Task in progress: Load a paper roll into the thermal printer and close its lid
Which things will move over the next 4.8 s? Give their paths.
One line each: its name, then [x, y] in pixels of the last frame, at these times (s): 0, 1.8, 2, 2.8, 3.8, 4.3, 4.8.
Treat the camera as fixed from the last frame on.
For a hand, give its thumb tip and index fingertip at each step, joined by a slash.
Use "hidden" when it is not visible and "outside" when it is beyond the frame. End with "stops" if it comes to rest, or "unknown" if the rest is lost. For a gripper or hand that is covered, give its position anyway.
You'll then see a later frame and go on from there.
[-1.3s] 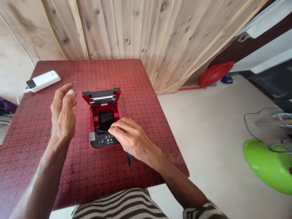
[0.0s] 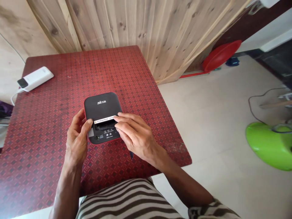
black paper roll with white end: hidden hidden hidden [133, 95] [126, 105] stops
black paper roll with white end: hidden hidden hidden [131, 129] [135, 125] [101, 115] [103, 116]
left hand: [91, 118]/[87, 109] [90, 129]/[87, 113] [90, 130]/[87, 114] [91, 129]/[89, 113] [92, 131]/[88, 115] stops
right hand: [119, 127]/[114, 128] [97, 111]/[98, 114] unknown

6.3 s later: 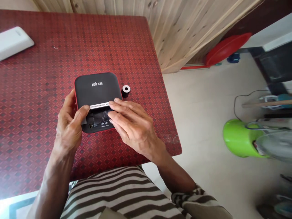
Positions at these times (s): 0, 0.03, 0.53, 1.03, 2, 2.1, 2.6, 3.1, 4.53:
black paper roll with white end: [126, 91] [126, 91] [126, 91] [126, 91] [126, 91] [126, 91] [126, 91] [126, 91] [94, 98]
black paper roll with white end: hidden hidden hidden hidden hidden [94, 99] [138, 112] [127, 111] [127, 111]
left hand: [92, 105]/[84, 87] [92, 105]/[84, 87] [83, 116]/[81, 98] [85, 116]/[82, 98] [81, 119]/[79, 100] stops
right hand: [113, 119]/[105, 119] [113, 119]/[104, 119] [131, 117]/[127, 108] [133, 111]/[128, 105] unknown

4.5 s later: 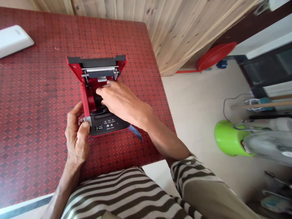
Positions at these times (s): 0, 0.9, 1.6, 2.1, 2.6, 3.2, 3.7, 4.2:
black paper roll with white end: [99, 100] [109, 101] hidden hidden hidden [104, 100] [99, 100] [100, 105]
left hand: [88, 120]/[84, 102] [79, 73]/[80, 63] [99, 109]/[89, 84] [91, 122]/[84, 100] [92, 121]/[87, 102] [88, 121]/[84, 101] stops
right hand: [105, 95]/[99, 100] [116, 120]/[111, 120] [123, 118]/[113, 120] [139, 116]/[135, 111] [139, 114]/[133, 111] [109, 100]/[103, 101] [100, 93]/[94, 98] [104, 102]/[99, 104]

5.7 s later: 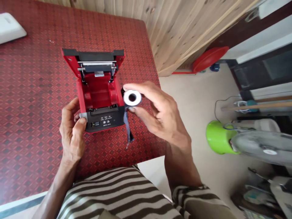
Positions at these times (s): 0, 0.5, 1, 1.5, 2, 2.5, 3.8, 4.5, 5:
black paper roll with white end: [132, 99] [98, 99] [98, 99] [99, 95] [102, 98] [102, 111] hidden [102, 100] [102, 100]
left hand: [85, 118]/[80, 98] [85, 118]/[81, 99] [85, 118]/[81, 99] [79, 113]/[76, 96] [32, 11]/[62, 31] unknown
right hand: [125, 109]/[120, 92] [97, 97]/[94, 102] [96, 94]/[90, 101] [96, 113]/[90, 110] [113, 112]/[105, 118] [111, 120]/[104, 121] [128, 117]/[125, 114] [130, 115]/[128, 106] [130, 116]/[128, 109]

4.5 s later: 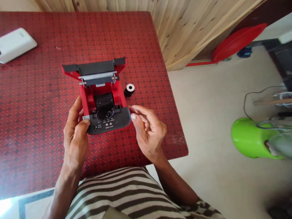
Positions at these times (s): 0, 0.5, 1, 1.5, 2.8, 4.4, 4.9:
black paper roll with white end: [130, 90] [130, 90] [130, 90] [130, 90] [165, 93] [102, 101] [104, 114]
black paper roll with white end: [104, 101] [104, 101] [100, 102] [142, 94] [132, 112] stops
right hand: [132, 116]/[130, 107] [132, 117]/[129, 111] [97, 94]/[98, 101] [132, 107]/[133, 92] [151, 103]/[141, 84] [110, 117]/[105, 120] [113, 120]/[107, 122]

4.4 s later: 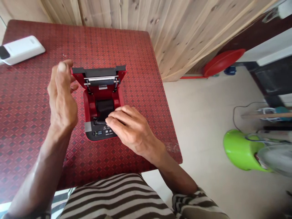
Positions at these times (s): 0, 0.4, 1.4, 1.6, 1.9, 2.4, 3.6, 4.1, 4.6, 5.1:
black paper roll with white end: [105, 106] [105, 118] hidden hidden hidden [107, 108] [140, 81] [130, 94] stops
black paper roll with white end: [131, 119] [131, 119] [131, 119] [131, 119] [131, 119] [131, 119] [131, 119] [131, 119] [130, 116] [100, 105]
right hand: [111, 121]/[106, 124] [114, 125]/[108, 127] [137, 123]/[136, 114] [137, 122]/[136, 113] [135, 121]/[133, 113] [122, 115]/[114, 112] [131, 89]/[138, 81] [125, 101]/[130, 91] [129, 119]/[127, 114] [103, 105]/[101, 109]

